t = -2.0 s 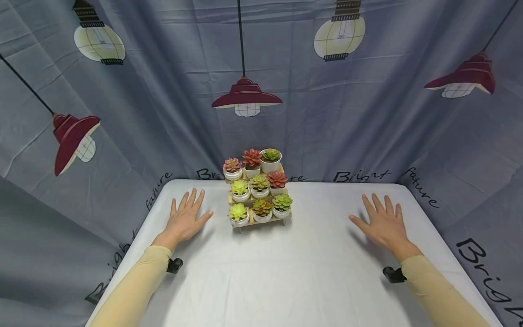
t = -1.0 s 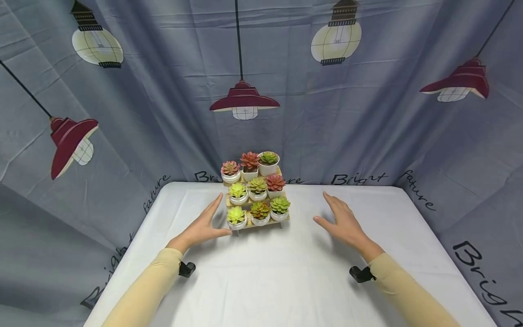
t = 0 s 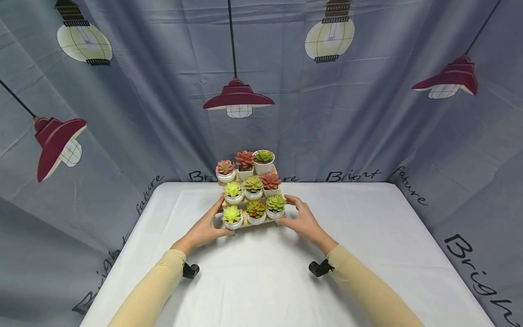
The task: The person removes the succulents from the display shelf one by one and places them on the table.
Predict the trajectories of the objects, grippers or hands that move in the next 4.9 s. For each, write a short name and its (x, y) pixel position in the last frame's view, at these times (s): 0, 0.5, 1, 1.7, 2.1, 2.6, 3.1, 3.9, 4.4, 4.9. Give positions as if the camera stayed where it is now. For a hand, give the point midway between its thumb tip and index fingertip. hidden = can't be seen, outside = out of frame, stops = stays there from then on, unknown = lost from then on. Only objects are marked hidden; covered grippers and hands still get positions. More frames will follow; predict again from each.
green succulent in white pot: (275, 207) (275, 207) (275, 207) (276, 206) (276, 206) (275, 206) (281, 207) (303, 200) (306, 198) (309, 197)
right hand: (285, 207) (282, 208) (281, 209) (281, 210) (281, 209) (281, 210) (286, 209) (309, 203) (313, 200) (316, 199)

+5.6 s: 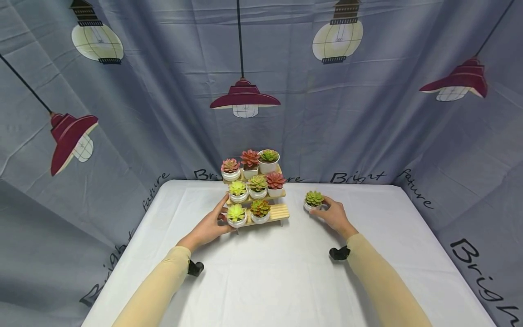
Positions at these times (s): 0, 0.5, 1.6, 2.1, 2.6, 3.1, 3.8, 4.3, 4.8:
right hand: (321, 203) (323, 205) (324, 205) (324, 206) (337, 203) (340, 189) (304, 200) (291, 208) (282, 212)

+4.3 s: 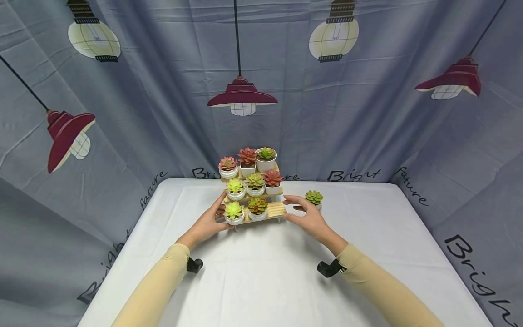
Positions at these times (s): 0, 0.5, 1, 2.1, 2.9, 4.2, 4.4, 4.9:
red-tipped olive succulent in white pot: (257, 209) (257, 209) (257, 209) (258, 209) (258, 208) (266, 209) (274, 210) (295, 205)
right hand: (289, 206) (279, 209) (274, 210) (268, 212) (265, 211) (274, 212) (280, 212) (303, 208)

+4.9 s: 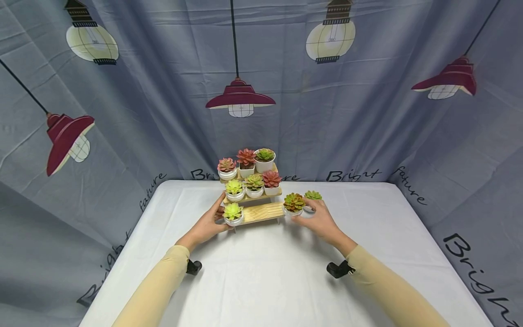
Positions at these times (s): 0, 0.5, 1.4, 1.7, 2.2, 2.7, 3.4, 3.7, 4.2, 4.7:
red-tipped olive succulent in white pot: (294, 205) (321, 197) (343, 197) (343, 197) (342, 199) (340, 199) (338, 200) (340, 201) stops
right hand: (302, 208) (328, 199) (350, 199) (350, 200) (349, 201) (348, 202) (347, 203) (348, 204) stops

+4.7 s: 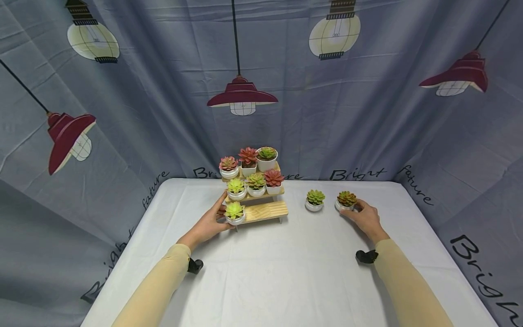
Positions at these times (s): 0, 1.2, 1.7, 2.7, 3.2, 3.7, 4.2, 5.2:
right hand: (355, 205) (364, 193) (335, 195) (283, 213) (261, 218) (250, 217) (245, 216) (241, 215)

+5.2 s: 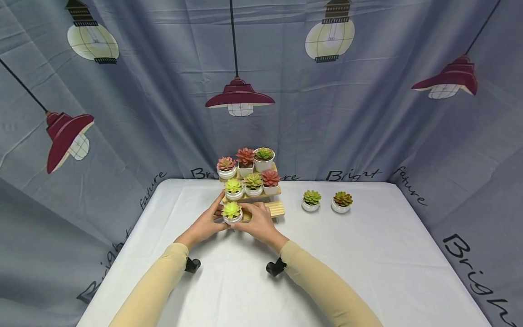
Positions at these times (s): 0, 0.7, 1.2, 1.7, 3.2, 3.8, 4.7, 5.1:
lime succulent in white pot: (232, 213) (232, 212) (240, 217) (267, 215) (362, 195) (370, 199) (370, 203) (372, 204)
right hand: (239, 215) (239, 215) (246, 218) (272, 217) (370, 197) (379, 201) (381, 207) (382, 208)

